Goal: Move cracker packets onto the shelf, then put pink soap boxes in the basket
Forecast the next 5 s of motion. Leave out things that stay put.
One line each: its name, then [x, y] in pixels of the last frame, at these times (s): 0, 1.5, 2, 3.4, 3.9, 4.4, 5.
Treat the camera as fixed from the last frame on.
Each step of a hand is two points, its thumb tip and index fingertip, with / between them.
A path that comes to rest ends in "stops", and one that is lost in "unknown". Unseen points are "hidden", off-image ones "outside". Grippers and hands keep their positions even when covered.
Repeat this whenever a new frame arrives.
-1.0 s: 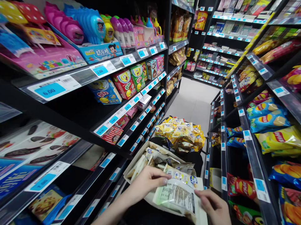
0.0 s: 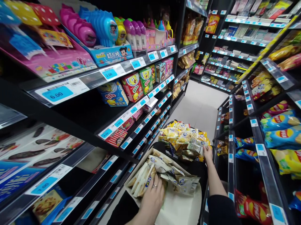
pale yellow cracker packet: [197, 148] [188, 154] [185, 155] [188, 157] stops
pale yellow cracker packet: hidden [161, 191] [161, 191] [176, 173] [183, 182] [184, 193] [186, 195]
left hand: [162, 192]/[164, 182] [147, 183]/[159, 170] [143, 187]/[159, 170] [171, 181]/[171, 162] [171, 194]/[166, 159] [174, 195]/[174, 186] [176, 183]/[172, 191]
right hand: [203, 142]/[203, 145] [192, 153]/[193, 149] [186, 155]/[188, 154] [180, 196]/[172, 181] [195, 187]/[199, 176] [201, 203]/[205, 192] [205, 201]/[203, 205]

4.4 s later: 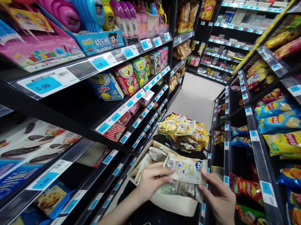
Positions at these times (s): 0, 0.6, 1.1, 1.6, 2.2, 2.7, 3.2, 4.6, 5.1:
pale yellow cracker packet: [183, 177] [185, 179] [187, 190] [191, 179] [190, 178] [186, 179] [191, 181] [190, 188] [195, 169]
left hand: [174, 179]/[174, 172] [176, 169]/[172, 176] [170, 177]/[176, 170] [175, 175]/[166, 189] [170, 171]/[173, 184] [174, 174]/[175, 159] [171, 173]/[179, 177] [166, 186]/[174, 189] [168, 172]/[171, 167]
right hand: [199, 184]/[203, 174] [203, 182]/[201, 186] [214, 195]/[209, 188] [209, 185]/[208, 191] [210, 190]/[205, 192] [198, 178]/[195, 169] [208, 186]/[204, 178] [211, 198]/[206, 195] [209, 170]/[208, 169]

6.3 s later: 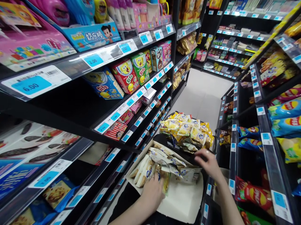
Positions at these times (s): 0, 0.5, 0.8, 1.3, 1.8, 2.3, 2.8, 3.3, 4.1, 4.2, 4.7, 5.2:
pale yellow cracker packet: [188, 174] [194, 184] [187, 185] [182, 192] [183, 190] [184, 190] [186, 192] [185, 190] [183, 194] [183, 193] [181, 202] [177, 208]
left hand: [162, 195]/[162, 178] [173, 206]/[174, 183] [178, 203]/[169, 160] [170, 204]/[170, 186] [171, 203]/[173, 189] [180, 205]/[181, 191] [178, 199]/[180, 192] [172, 190]/[174, 188] [172, 215]/[172, 195] [171, 208]/[173, 197] [169, 190]/[164, 188] [160, 189]/[159, 185]
right hand: [196, 155]/[196, 154] [201, 180]/[201, 184] [203, 191]/[204, 177] [200, 211]/[196, 206] [195, 204]/[195, 199] [196, 195]/[194, 200] [197, 195]/[196, 201] [195, 194]/[194, 200] [198, 192]/[198, 198] [199, 194]/[199, 199] [201, 209]/[201, 213] [198, 206]/[204, 203]

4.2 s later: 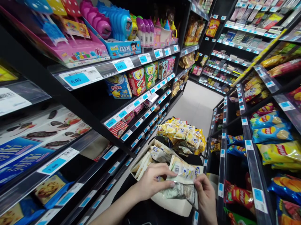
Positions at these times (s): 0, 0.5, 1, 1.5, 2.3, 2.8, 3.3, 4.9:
pale yellow cracker packet: [183, 179] [183, 184] [179, 189] [181, 189] [180, 181] [179, 184] [182, 184] [168, 145]
left hand: [176, 185]/[176, 180] [174, 172]/[169, 172] [167, 170]/[164, 170] [165, 178]/[171, 172] [170, 167]/[159, 178] [169, 174]/[167, 170] [164, 174]/[167, 174] unknown
right hand: [196, 180]/[196, 187] [199, 188]/[198, 195] [197, 185]/[200, 186] [200, 205]/[195, 188] [196, 185]/[191, 187] [196, 188]/[198, 183] [204, 198]/[200, 189] [171, 144]/[173, 144]

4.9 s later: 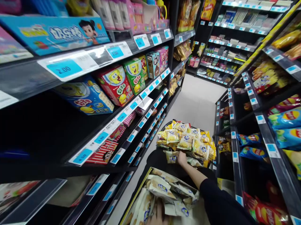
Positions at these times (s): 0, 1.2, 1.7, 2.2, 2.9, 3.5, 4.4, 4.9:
right hand: [176, 155]/[178, 155] [172, 154]/[173, 153] [181, 132]/[182, 130] [178, 135]/[179, 131] outside outside outside outside

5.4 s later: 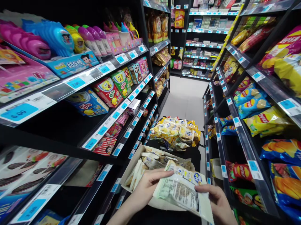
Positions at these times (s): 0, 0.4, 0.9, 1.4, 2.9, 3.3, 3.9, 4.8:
pale yellow cracker packet: [183, 191] [184, 186] [182, 184] [176, 178] [168, 145] [166, 141] hidden hidden
cardboard display tray: [161, 181] [161, 181] [161, 181] [161, 181] [167, 175] [167, 175] [168, 173] [162, 183]
left hand: [167, 182]/[173, 174] [167, 173]/[161, 188] [165, 171]/[159, 190] [162, 173]/[160, 156] [140, 167]/[140, 154] [140, 167]/[140, 153] [140, 165]/[140, 153] [129, 177]/[134, 161]
right hand: [203, 202]/[198, 189] [199, 185]/[197, 194] [197, 185]/[198, 199] [191, 176]/[193, 164] [170, 146]/[170, 143] [168, 139]/[169, 138] [170, 133]/[171, 131] [191, 176]/[192, 171]

